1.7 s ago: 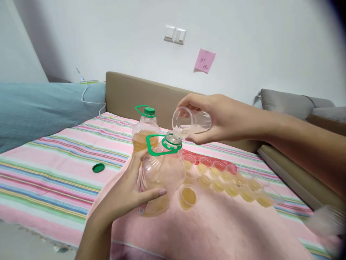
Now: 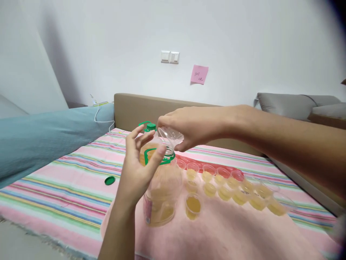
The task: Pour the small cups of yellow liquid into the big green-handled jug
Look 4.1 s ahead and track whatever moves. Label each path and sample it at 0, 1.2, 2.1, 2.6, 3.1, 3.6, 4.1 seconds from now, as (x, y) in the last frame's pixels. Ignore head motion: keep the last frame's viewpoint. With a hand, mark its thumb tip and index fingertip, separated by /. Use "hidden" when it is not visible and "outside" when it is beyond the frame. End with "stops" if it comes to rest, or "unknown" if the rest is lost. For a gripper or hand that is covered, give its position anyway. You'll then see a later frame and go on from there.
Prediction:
small clear plastic cup: (169, 136) (171, 131) (165, 130) stops
left hand: (163, 144)/(145, 127) (169, 144)/(153, 127) (166, 144)/(151, 130) stops
right hand: (178, 147)/(166, 135) (187, 108)/(183, 101) (196, 105)/(183, 110) (181, 119)/(190, 99) (172, 129)/(182, 102) (169, 131)/(178, 109) (166, 129)/(186, 92)

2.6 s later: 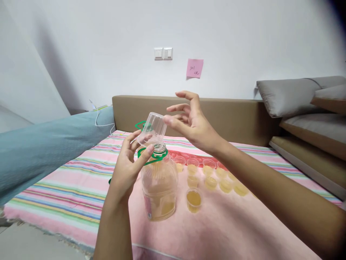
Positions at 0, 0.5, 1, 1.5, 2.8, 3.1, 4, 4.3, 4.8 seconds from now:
small clear plastic cup: (153, 131) (153, 129) (154, 131) (154, 130) (155, 130) (157, 129) (160, 128) (158, 129) (156, 130)
left hand: (154, 144)/(142, 131) (155, 146)/(142, 130) (155, 148)/(142, 132) (152, 144)/(142, 132) (158, 176)/(136, 149) (159, 177)/(148, 155) stops
right hand: (164, 118)/(176, 96) (157, 128)/(168, 100) (157, 130)/(165, 108) (154, 128)/(172, 90) (156, 129)/(169, 106) (160, 131)/(172, 108) (165, 123)/(177, 111) (161, 131)/(174, 111) (159, 134)/(169, 110)

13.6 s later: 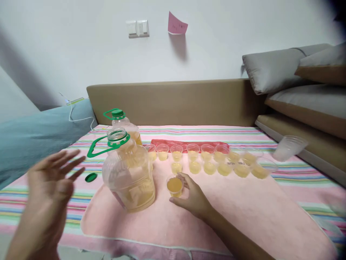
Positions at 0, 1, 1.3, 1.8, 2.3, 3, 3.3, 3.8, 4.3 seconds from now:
open clear jug with green handle: (129, 173) (150, 170) (185, 180) (194, 184) (197, 185) (199, 185) stops
small clear plastic cup: (175, 187) (216, 182) (252, 160) (243, 136) (230, 137) (229, 131) (228, 129) (227, 128) (225, 127)
right hand: (171, 199)/(177, 174) (212, 185)/(215, 167) (251, 160)/(249, 143) (242, 133)/(234, 118) (223, 143)/(221, 121) (224, 147)/(219, 119) (222, 145)/(219, 118) (224, 149)/(219, 118) (222, 149)/(213, 117)

